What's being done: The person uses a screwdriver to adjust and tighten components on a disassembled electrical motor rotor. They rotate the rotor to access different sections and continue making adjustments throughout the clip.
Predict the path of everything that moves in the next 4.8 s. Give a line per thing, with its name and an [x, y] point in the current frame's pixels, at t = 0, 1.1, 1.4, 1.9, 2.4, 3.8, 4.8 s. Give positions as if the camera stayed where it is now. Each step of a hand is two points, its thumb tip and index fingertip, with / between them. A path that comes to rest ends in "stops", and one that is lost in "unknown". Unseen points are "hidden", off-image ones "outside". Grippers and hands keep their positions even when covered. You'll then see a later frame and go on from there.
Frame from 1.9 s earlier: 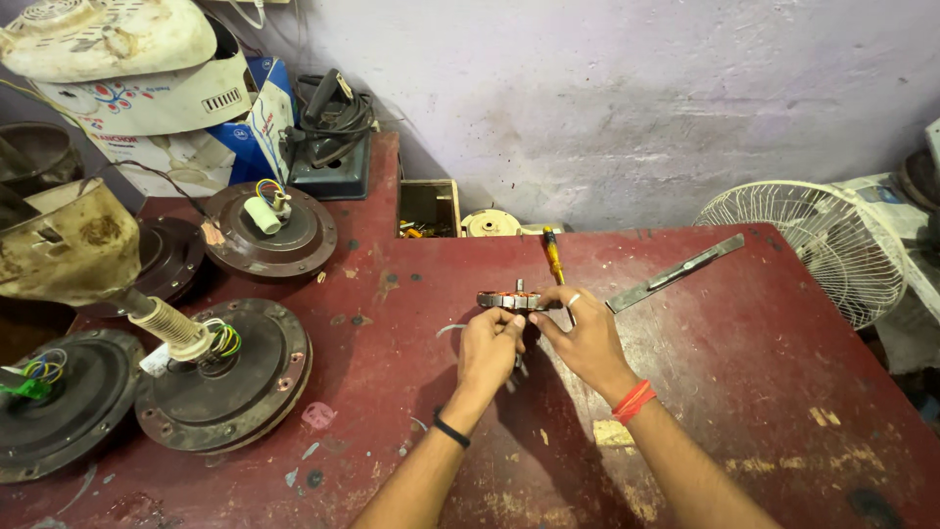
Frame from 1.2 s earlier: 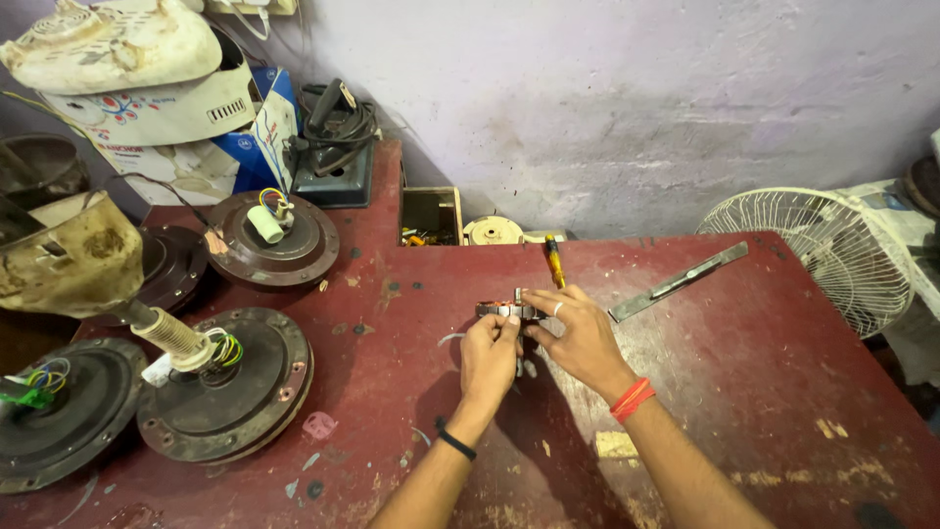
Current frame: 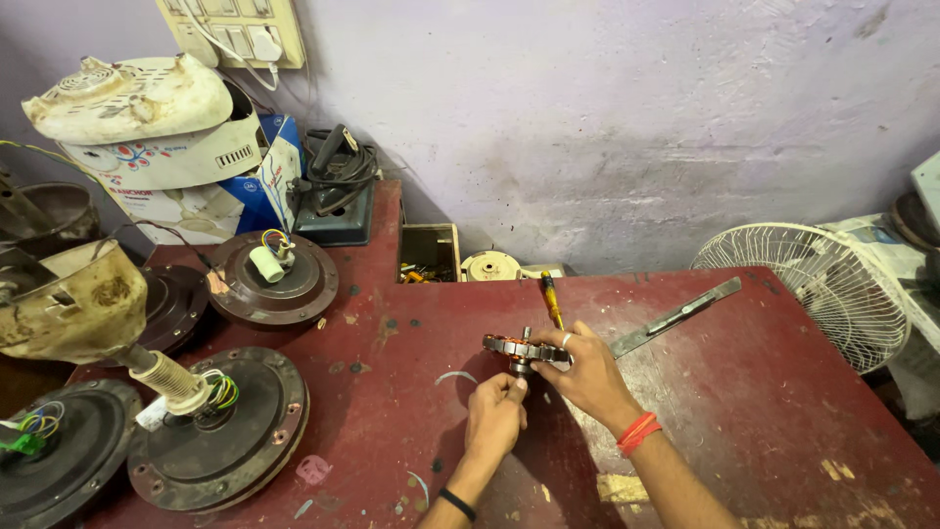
copper-wound motor rotor with steel shaft: [524, 351] [526, 348] [530, 355] [543, 364] [542, 361] [528, 360] [524, 361]
left hand: [522, 377]/[527, 398] [517, 408]/[499, 360] [526, 368]/[529, 338] [537, 375]/[541, 351] [541, 390]/[518, 340] [515, 371]/[527, 386] [523, 371]/[535, 395]
right hand: [537, 366]/[534, 339] [538, 363]/[542, 338] [542, 370]/[547, 342] [557, 373]/[557, 354] [555, 375]/[550, 349] [542, 380]/[552, 346] [543, 376]/[527, 347]

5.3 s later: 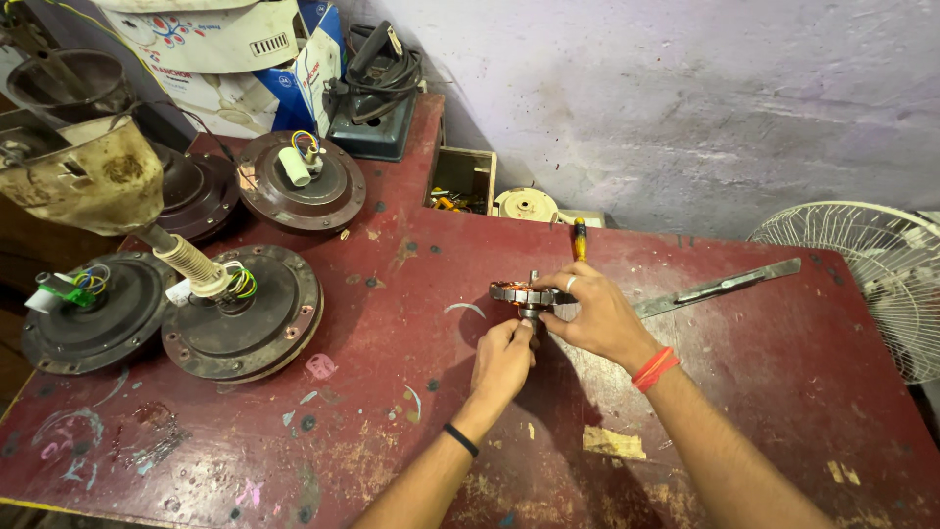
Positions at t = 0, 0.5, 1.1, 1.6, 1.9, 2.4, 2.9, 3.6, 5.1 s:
copper-wound motor rotor with steel shaft: [530, 297] [532, 297] [531, 296] [538, 298] [544, 301] [554, 297] [539, 294] [534, 296] [532, 296]
yellow and black screwdriver: [580, 251] [580, 251] [580, 251] [580, 251] [580, 251] [580, 251] [580, 264] [584, 201] [643, 240]
left hand: [527, 319]/[534, 345] [523, 335]/[528, 364] [523, 345]/[522, 373] [529, 325]/[520, 273] [558, 318]/[557, 289] [560, 310]/[561, 288] [539, 303]/[534, 285] [534, 306]/[532, 288] [529, 329]/[530, 283]
right hand: [545, 317]/[536, 286] [543, 312]/[539, 287] [543, 309]/[542, 287] [552, 308]/[552, 287] [573, 320]/[574, 284] [592, 292]/[607, 286] [581, 280]/[584, 293] [552, 259]/[564, 238] [601, 280]/[615, 266]

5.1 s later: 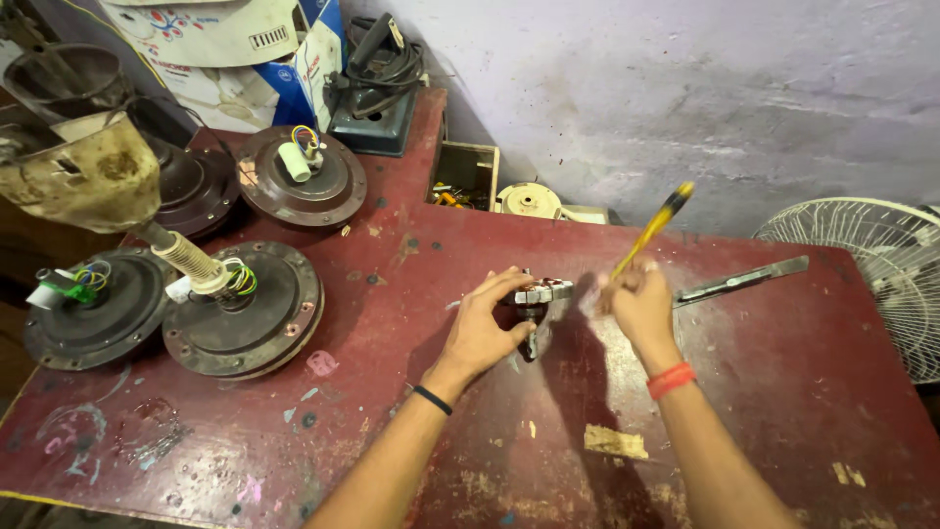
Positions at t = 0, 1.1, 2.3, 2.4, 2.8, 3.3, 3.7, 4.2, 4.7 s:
yellow and black screwdriver: [646, 238] [609, 278] stops
left hand: [529, 327]/[530, 280] [525, 338]/[497, 317] [521, 316]/[519, 320] [529, 311]/[528, 318] [534, 301]/[535, 309] [534, 297]/[533, 311] [531, 296]/[530, 315] [532, 303]/[532, 320] [526, 318]/[523, 332]
right hand: [603, 277]/[618, 263] [567, 316]/[571, 299] [545, 323]/[549, 307] [550, 319]/[559, 297] [556, 322]/[559, 286] [554, 317]/[557, 279] [554, 312]/[560, 278] [547, 313]/[551, 280] [543, 309]/[546, 281]

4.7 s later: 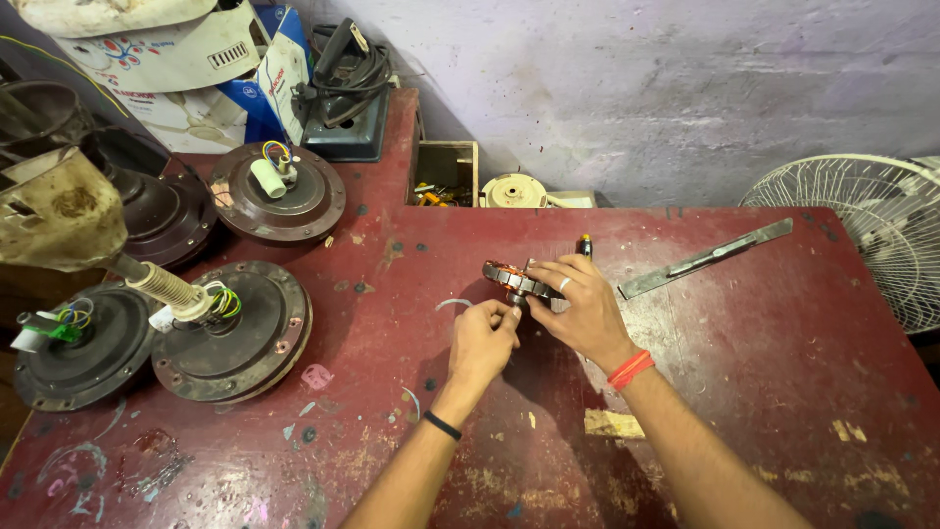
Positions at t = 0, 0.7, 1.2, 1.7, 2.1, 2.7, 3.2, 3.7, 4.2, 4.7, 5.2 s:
left hand: [517, 309]/[516, 323] [511, 320]/[509, 333] [490, 360]/[485, 370] [481, 360]/[460, 317] [513, 290]/[522, 267] [508, 309]/[498, 268] [510, 349]/[508, 347] [505, 380]/[508, 392] [491, 294]/[501, 302] [500, 285]/[504, 306] [500, 288]/[499, 303]
right hand: [532, 298]/[533, 270] [533, 294]/[539, 274] [528, 294]/[535, 276] [526, 295]/[530, 272] [526, 292]/[532, 269] [524, 296]/[524, 270] [525, 304]/[517, 278] [515, 318]/[512, 304] [520, 299]/[531, 284] [522, 299]/[523, 272] [520, 298]/[521, 272]

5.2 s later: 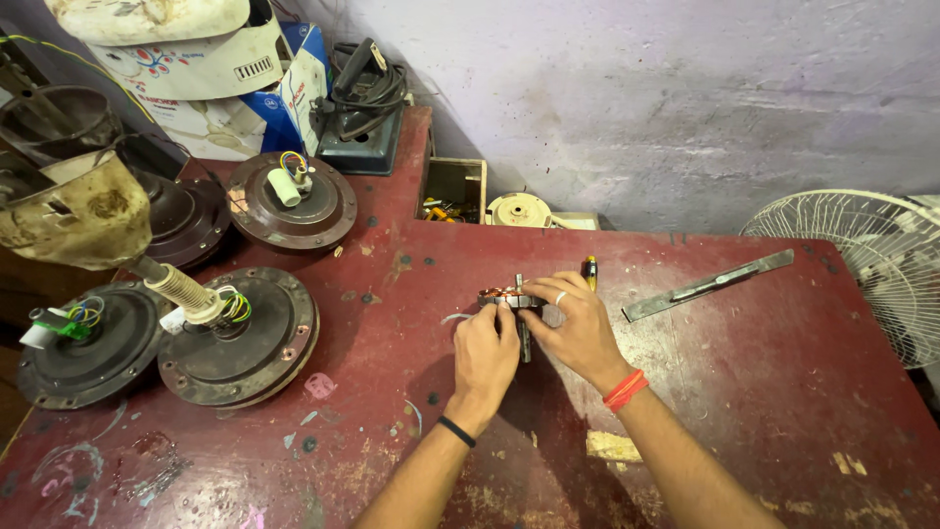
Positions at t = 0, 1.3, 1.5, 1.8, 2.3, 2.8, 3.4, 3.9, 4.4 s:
left hand: [506, 304]/[504, 318] [530, 308]/[539, 329] [535, 308]/[539, 327] [538, 310]/[542, 319] [528, 316]/[534, 320] [527, 323]/[531, 330] [517, 336]/[520, 342] [515, 365]/[509, 369] [530, 310]/[534, 283]
right hand: [525, 314]/[528, 288] [549, 314]/[536, 286] [554, 308]/[538, 285] [554, 310]/[538, 285] [541, 310]/[543, 287] [542, 311]/[544, 288] [537, 307]/[539, 285] [524, 312]/[528, 287] [543, 312]/[546, 287]

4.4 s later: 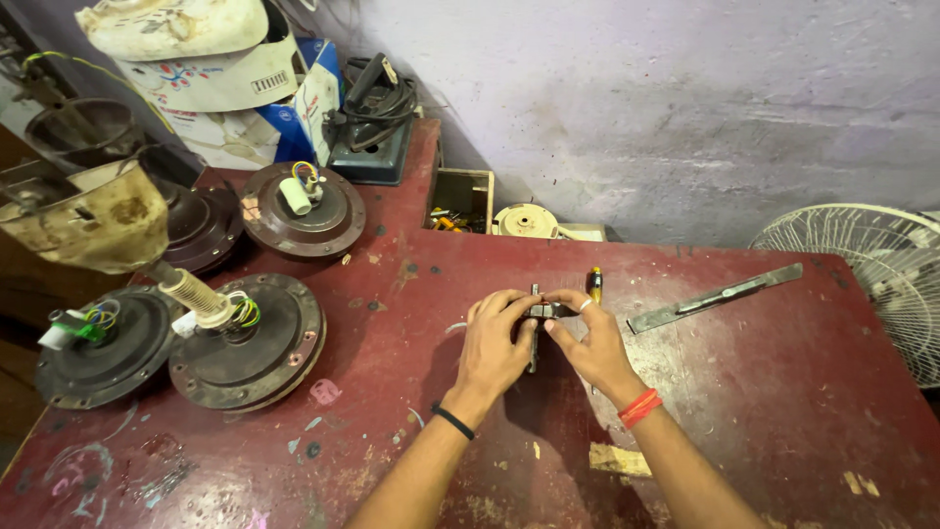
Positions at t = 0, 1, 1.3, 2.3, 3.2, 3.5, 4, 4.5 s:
left hand: [533, 321]/[537, 295] [536, 317]/[537, 296] [537, 318]/[536, 296] [529, 396]/[532, 400] [511, 325]/[524, 345] [520, 314]/[530, 335] [521, 311]/[528, 330] [508, 321]/[513, 333]
right hand: [546, 324]/[550, 299] [547, 317]/[549, 299] [547, 320]/[550, 299] [527, 346]/[522, 327] [538, 329]/[541, 313] [542, 326]/[539, 298] stops

